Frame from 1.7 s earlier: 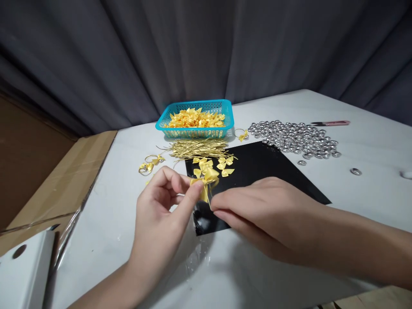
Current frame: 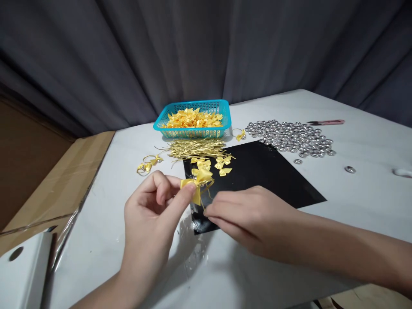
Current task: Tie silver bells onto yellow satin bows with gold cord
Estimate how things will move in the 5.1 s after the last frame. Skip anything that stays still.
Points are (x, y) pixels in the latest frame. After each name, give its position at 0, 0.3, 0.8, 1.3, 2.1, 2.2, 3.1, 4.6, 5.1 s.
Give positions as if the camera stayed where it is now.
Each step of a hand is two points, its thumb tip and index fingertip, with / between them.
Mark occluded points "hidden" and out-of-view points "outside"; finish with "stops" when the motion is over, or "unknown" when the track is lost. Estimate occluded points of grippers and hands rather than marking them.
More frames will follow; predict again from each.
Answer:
yellow satin bow with silver bell: (197, 181) (196, 181) (204, 188) (202, 186) (205, 185) (205, 185) (209, 183) (207, 194) (190, 170)
thin gold cord: (205, 204) (206, 211) (220, 218) (217, 205) (225, 200) (224, 201) (221, 201) (262, 174) (256, 148)
left hand: (187, 181)/(163, 206) (189, 182)/(162, 207) (200, 187)/(178, 206) (199, 187)/(176, 200) (203, 186)/(181, 200) (202, 186)/(181, 200) (202, 186)/(197, 188) (194, 196)/(204, 210) (184, 173)/(185, 170)
right hand: (221, 215)/(212, 219) (224, 168)/(217, 169) (200, 179)/(200, 180) (199, 177)/(198, 179) (200, 170)/(203, 178) (198, 171)/(203, 179) (200, 156)/(203, 163) (290, 109)/(316, 121) unknown

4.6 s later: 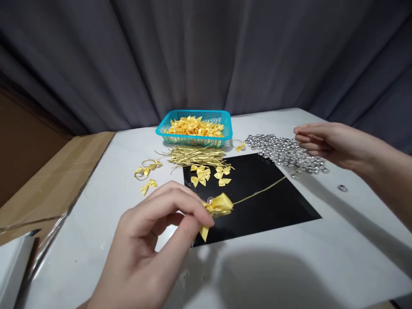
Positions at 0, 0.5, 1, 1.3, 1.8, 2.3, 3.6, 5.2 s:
yellow satin bow with silver bell: (214, 208) (192, 179) (215, 205) (218, 217) (214, 220) (213, 216) (218, 224) (195, 202)
thin gold cord: (264, 190) (258, 162) (272, 211) (227, 229) (224, 230) (220, 214) (259, 207) (280, 78)
left hand: (200, 209)/(211, 225) (185, 181)/(187, 179) (212, 198)/(206, 197) (216, 211)/(210, 206) (215, 213)/(206, 206) (214, 207)/(205, 204) (211, 211)/(208, 215) (186, 197)/(189, 200)

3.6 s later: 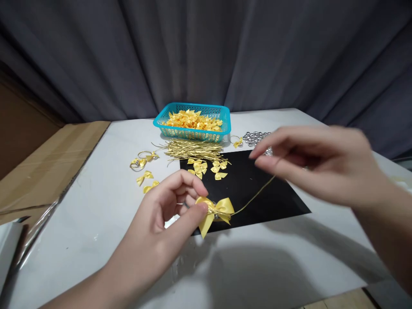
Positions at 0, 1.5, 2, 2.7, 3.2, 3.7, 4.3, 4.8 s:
yellow satin bow with silver bell: (214, 210) (193, 188) (192, 176) (187, 167) (205, 198) (204, 195) (203, 190) (202, 187)
thin gold cord: (256, 194) (286, 62) (275, 22) (193, 220) (222, 230) (218, 210) (214, 208) (211, 216)
left hand: (209, 198)/(205, 202) (184, 183)/(187, 186) (184, 180)/(183, 178) (179, 170)/(173, 174) (193, 194)/(191, 202) (195, 192)/(199, 192) (193, 186)/(197, 190) (191, 184)/(194, 187)

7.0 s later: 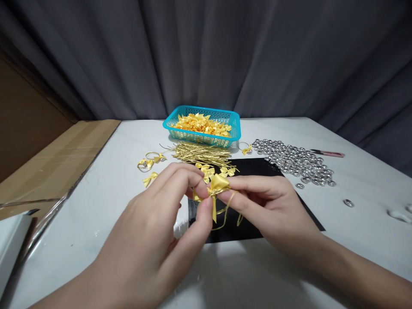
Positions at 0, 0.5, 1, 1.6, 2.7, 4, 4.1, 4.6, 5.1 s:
yellow satin bow with silver bell: (214, 189) (214, 188) (222, 190) (190, 166) (212, 205) (246, 213) (245, 213) (245, 217) (247, 217)
thin gold cord: (225, 215) (223, 217) (231, 226) (309, 159) (295, 225) (260, 232) stops
left hand: (204, 201)/(207, 199) (203, 201)/(205, 202) (214, 188)/(215, 196) (186, 165)/(183, 166) (212, 203)/(207, 204) (245, 206)/(240, 207) (245, 206)/(240, 206) (248, 210)/(234, 205) (252, 214)/(237, 206)
right hand: (215, 197)/(203, 189) (215, 195)/(206, 199) (226, 194)/(215, 198) (311, 137)/(303, 125) unknown

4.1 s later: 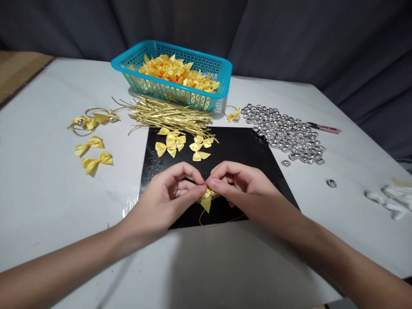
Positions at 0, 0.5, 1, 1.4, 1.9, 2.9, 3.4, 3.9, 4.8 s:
yellow satin bow with silver bell: (208, 196) (205, 201) (206, 203) (196, 177) (180, 171) (179, 173) (178, 172) (195, 196) (185, 185)
thin gold cord: (222, 222) (216, 224) (217, 225) (210, 208) (225, 191) (239, 183) (226, 204) (201, 223) (230, 173)
left hand: (209, 186)/(202, 186) (212, 193)/(193, 185) (215, 199)/(197, 187) (197, 175)/(179, 166) (181, 169)/(163, 167) (180, 171)/(158, 171) (183, 170)/(163, 170) (195, 203)/(183, 185) (191, 184)/(188, 175)
right hand: (206, 180)/(208, 187) (205, 184)/(202, 186) (202, 185)/(206, 191) (205, 189)/(191, 197) (263, 209)/(257, 206) (286, 191)/(282, 179) (316, 259)/(272, 244) unknown

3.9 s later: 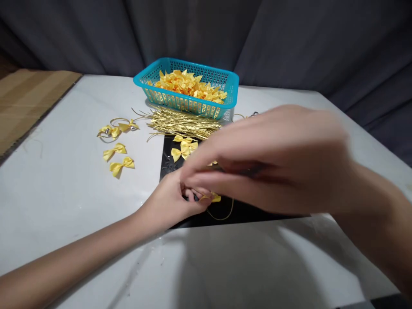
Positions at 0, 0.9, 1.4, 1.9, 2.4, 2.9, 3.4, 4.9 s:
yellow satin bow with silver bell: (212, 197) (202, 187) (199, 184) (209, 198) (204, 194) (200, 185) (199, 186) (203, 177)
thin gold cord: (223, 218) (243, 177) (226, 209) (225, 220) (225, 173) (224, 207) (218, 213) (216, 203)
left hand: (212, 203)/(201, 187) (208, 186)/(204, 178) (204, 180)/(190, 170) (210, 206)/(202, 184) (209, 197)/(200, 180) (205, 182)/(200, 175) (204, 182)/(192, 172) (207, 180)/(200, 177)
right hand: (193, 171)/(195, 186) (277, 176)/(275, 179) unknown

